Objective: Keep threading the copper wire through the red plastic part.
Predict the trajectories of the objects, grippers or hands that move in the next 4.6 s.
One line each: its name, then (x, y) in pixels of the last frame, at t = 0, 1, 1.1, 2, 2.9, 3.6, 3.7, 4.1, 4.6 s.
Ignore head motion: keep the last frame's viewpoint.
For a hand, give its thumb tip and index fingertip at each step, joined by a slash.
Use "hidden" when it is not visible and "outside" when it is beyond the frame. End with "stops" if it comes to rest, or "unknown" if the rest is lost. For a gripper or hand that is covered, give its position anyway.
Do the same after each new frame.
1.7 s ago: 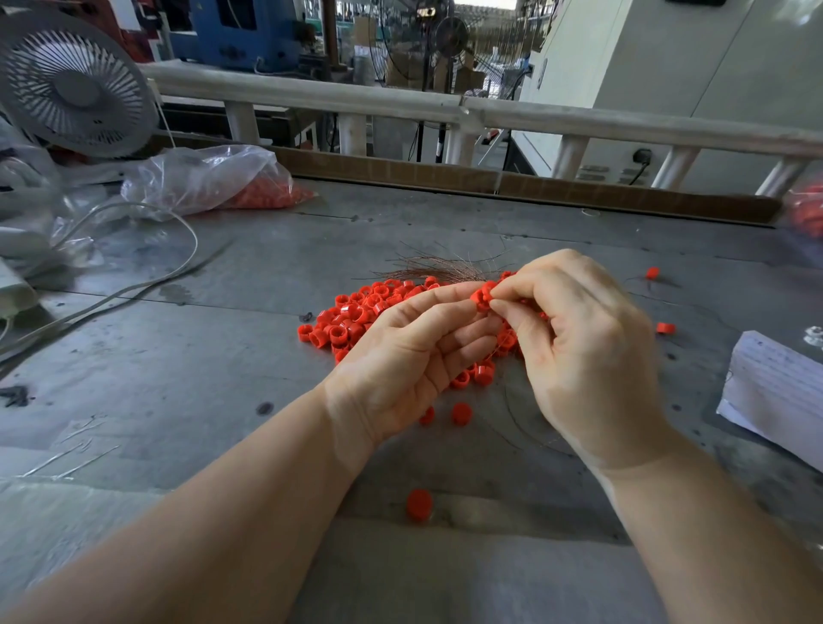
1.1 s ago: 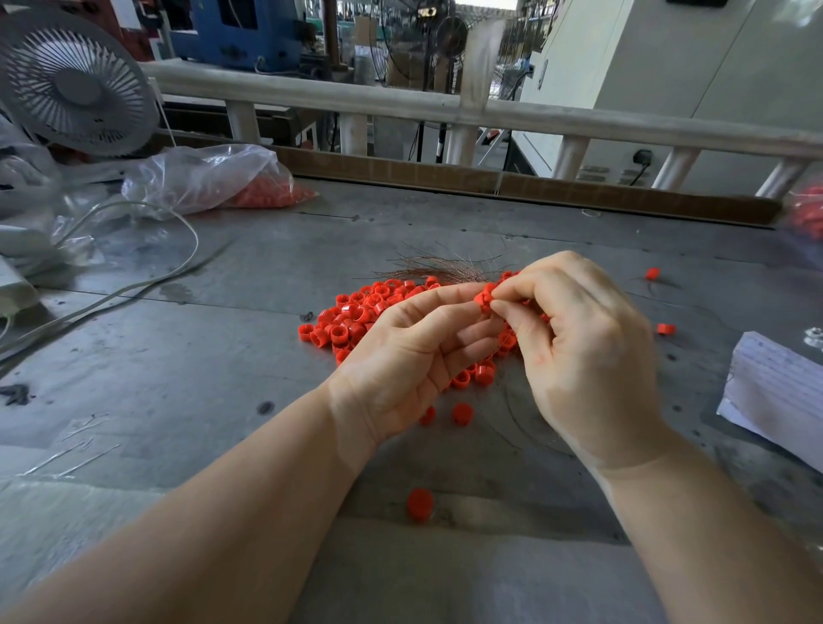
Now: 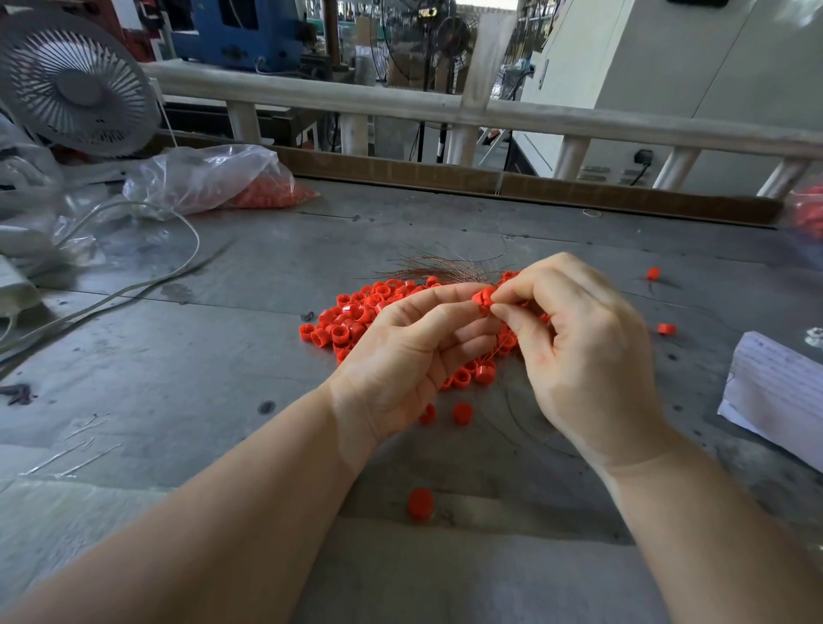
left hand: (481, 309)/(496, 293) (476, 310)/(493, 294) (477, 308)/(493, 293) (475, 306)/(489, 297) (478, 311)/(491, 305) stops
right hand: (503, 292)/(503, 301) (503, 300)/(504, 306) (503, 300)/(504, 306) (497, 299)/(493, 303) (494, 305)/(495, 312) (496, 318)/(498, 312) (497, 319)/(499, 312) (492, 323)/(502, 319) (488, 315)/(495, 322)

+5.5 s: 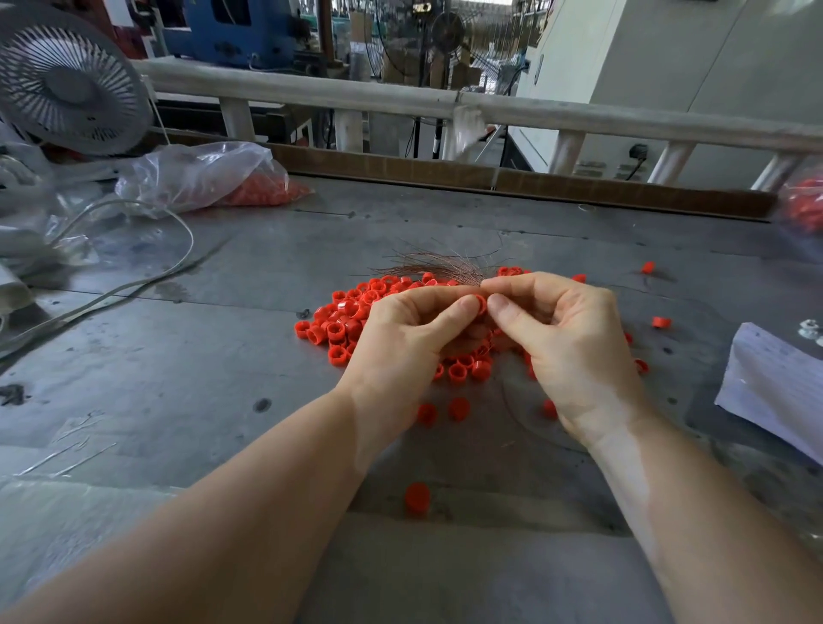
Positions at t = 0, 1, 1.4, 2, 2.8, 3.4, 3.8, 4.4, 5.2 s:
left hand: (474, 304)/(494, 294) (479, 315)/(490, 296) (484, 318)/(491, 294) (472, 308)/(487, 287) (475, 307)/(486, 291) (475, 308)/(497, 293) (477, 313)/(493, 292) (474, 306)/(497, 284) (473, 307)/(493, 303)
right hand: (481, 296)/(475, 286) (485, 295)/(483, 300) (493, 288)/(489, 301) (500, 301)/(498, 302) (496, 283)/(486, 273) (476, 305)/(481, 283) (473, 310)/(477, 282) (463, 319)/(473, 291) (482, 305)/(482, 292)

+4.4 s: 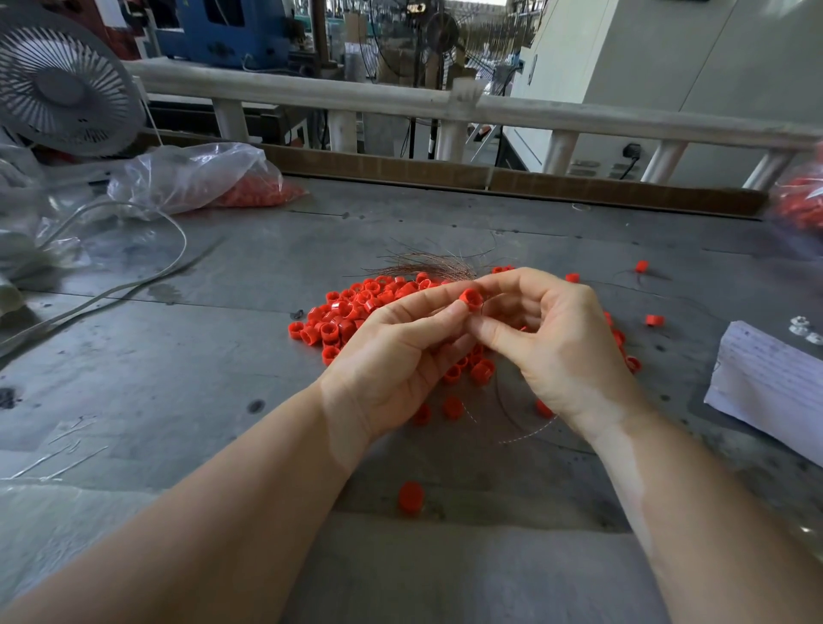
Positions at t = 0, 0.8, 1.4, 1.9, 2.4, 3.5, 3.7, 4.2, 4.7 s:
left hand: (467, 305)/(489, 283) (465, 306)/(486, 302) (462, 305)/(473, 286) (473, 306)/(473, 307) (471, 304)/(477, 310) (462, 308)/(467, 317) (465, 299)/(471, 305) stops
right hand: (456, 318)/(465, 290) (475, 304)/(474, 291) (484, 305)/(482, 305) (477, 308)/(480, 304) (462, 325)/(471, 321) (464, 335)/(464, 341) (475, 319)/(478, 319) (473, 322)/(467, 321) (470, 322)/(469, 322)

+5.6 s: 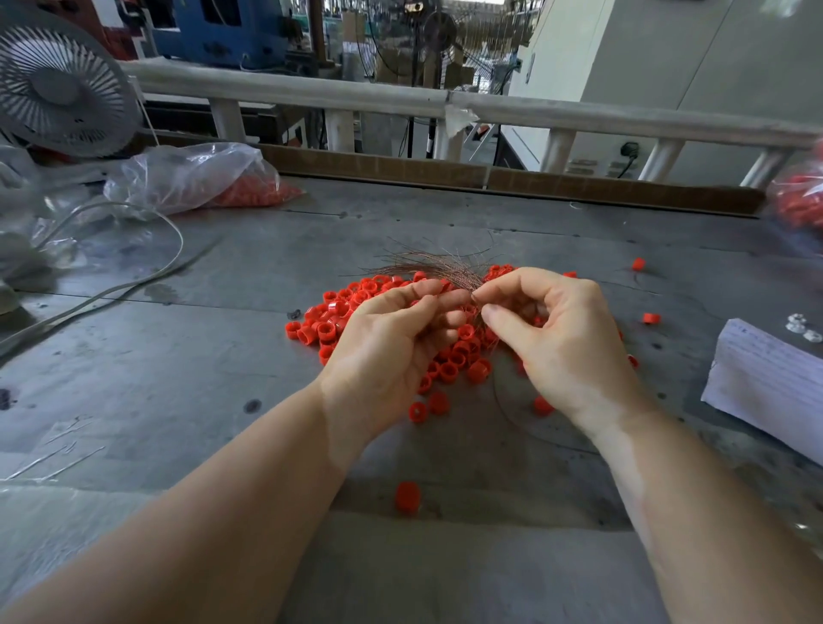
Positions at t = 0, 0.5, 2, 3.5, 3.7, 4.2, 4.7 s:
left hand: (437, 298)/(453, 284) (462, 306)/(470, 286) (453, 294)/(467, 281) (460, 309)/(484, 286) (459, 306)/(482, 284) (458, 306)/(476, 283) (456, 306)/(477, 278)

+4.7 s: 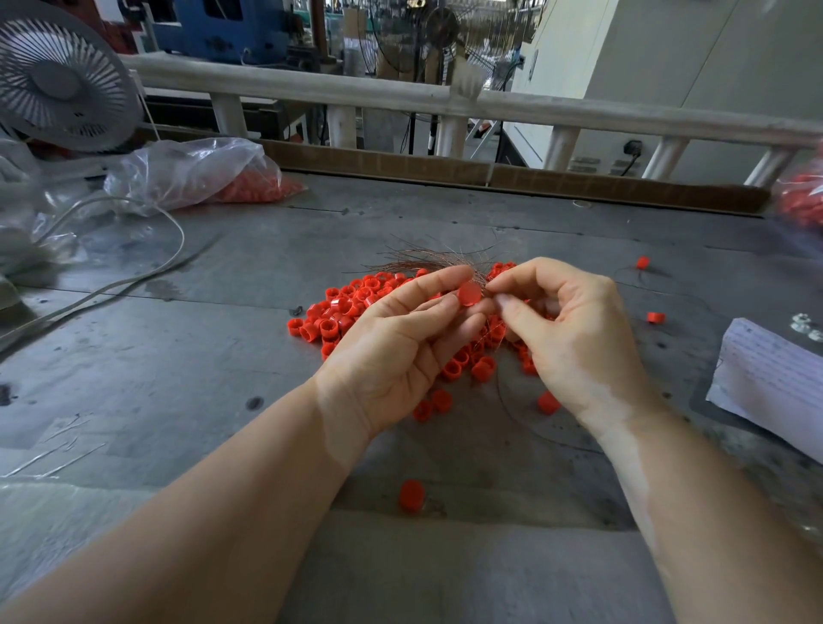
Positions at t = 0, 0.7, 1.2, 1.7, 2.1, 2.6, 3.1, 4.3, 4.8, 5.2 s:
left hand: (461, 303)/(482, 275) (462, 301)/(474, 274) (462, 299)/(464, 272) (462, 303)/(471, 272) (471, 310)/(481, 273) (472, 312)/(473, 275) (471, 310)/(475, 275) stops

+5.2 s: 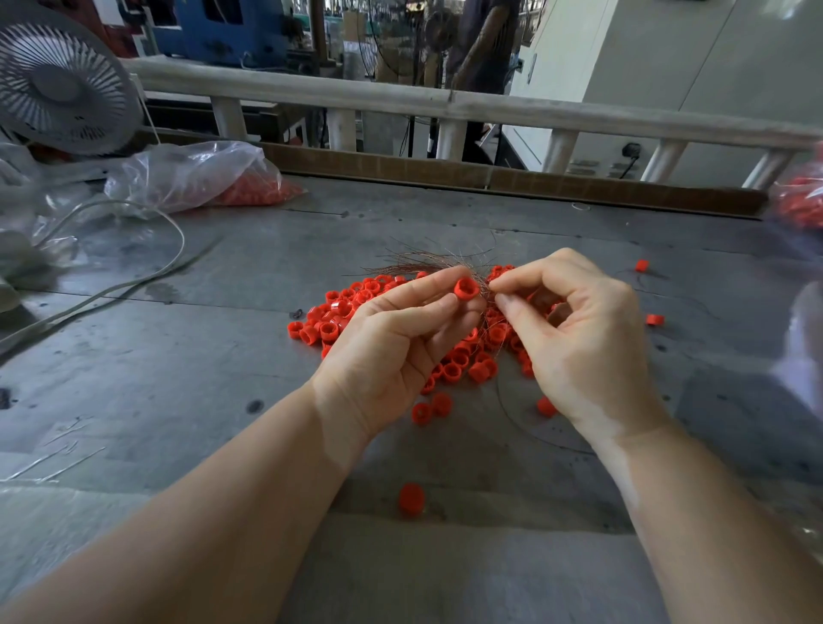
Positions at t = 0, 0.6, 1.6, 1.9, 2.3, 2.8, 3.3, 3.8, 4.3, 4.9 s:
right hand: (495, 292)/(487, 289) (497, 291)/(489, 288) (492, 294)/(481, 290) (492, 295)/(480, 293) (497, 296)/(486, 296) (495, 298)/(484, 296) (499, 298)/(487, 299) (487, 300)/(483, 294) stops

